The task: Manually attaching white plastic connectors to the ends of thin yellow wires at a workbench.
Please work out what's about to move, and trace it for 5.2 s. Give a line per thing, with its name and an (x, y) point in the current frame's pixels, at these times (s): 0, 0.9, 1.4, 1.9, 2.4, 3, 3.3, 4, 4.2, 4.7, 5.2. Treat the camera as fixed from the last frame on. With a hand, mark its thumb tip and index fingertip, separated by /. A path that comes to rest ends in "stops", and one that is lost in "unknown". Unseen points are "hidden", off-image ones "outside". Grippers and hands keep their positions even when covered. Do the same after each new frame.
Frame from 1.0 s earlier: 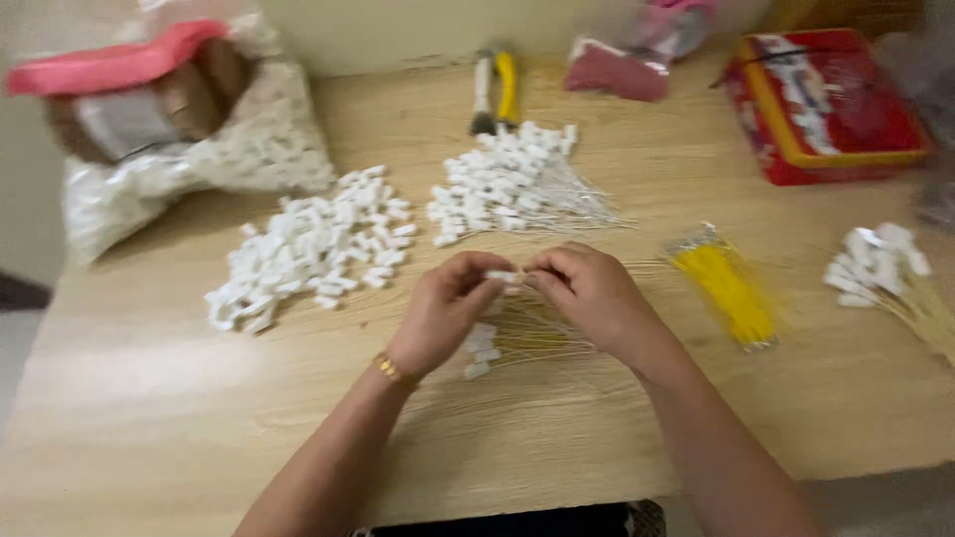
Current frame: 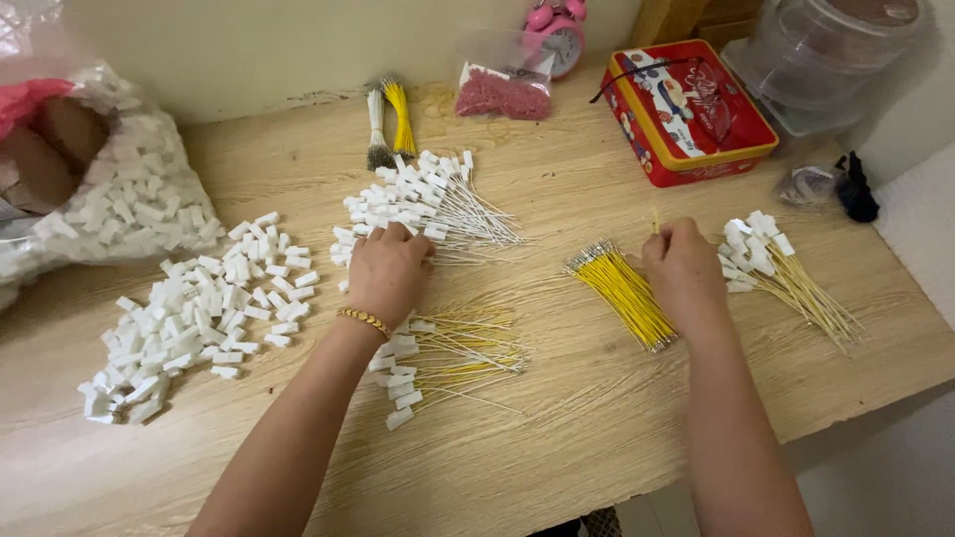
small bunch of yellow wires: (657, 228) (425, 305) (422, 296) (436, 300) (434, 302) (431, 311) (432, 314) (423, 336) (438, 292) (437, 203) (447, 212)
white connector with wire: hidden (390, 312) (386, 316) (383, 320) (385, 320) (393, 321) (400, 326) (392, 334) (392, 341) hidden hidden
left hand: (426, 262)/(427, 251) (394, 322)/(397, 309) (388, 319)/(396, 315) (375, 314)/(384, 303) (373, 311)/(384, 308) (378, 313)/(389, 311) (384, 319)/(393, 318) (389, 336)/(391, 336) (396, 335)/(394, 331) (399, 250)/(393, 246) (412, 258)/(404, 249)
right hand: (655, 244)/(662, 246) (432, 321)/(428, 317) (414, 315)/(416, 318) (419, 318)/(414, 312) (417, 318)/(415, 316) (414, 325)/(415, 325) (420, 329)/(419, 331) (416, 345)/(416, 350) (434, 297)/(426, 305) (435, 214)/(430, 205) (434, 226)/(430, 224)

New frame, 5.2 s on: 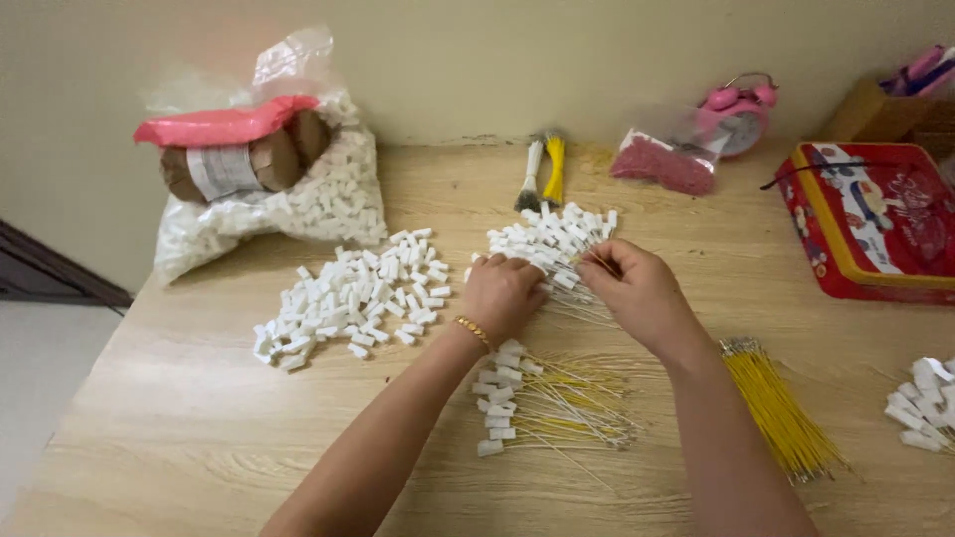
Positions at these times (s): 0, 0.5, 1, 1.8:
small bunch of yellow wires: (601, 263) (596, 268) (574, 278) (550, 272)
white connector with wire: hidden (549, 274) (533, 284) (509, 273)
left hand: (541, 294)/(536, 283) (544, 288)/(545, 269) (527, 277)/(532, 277) (506, 275)/(514, 283)
right hand: (585, 273)/(580, 269) (573, 283)/(575, 274) (553, 289)/(550, 283) (532, 277)/(534, 277)

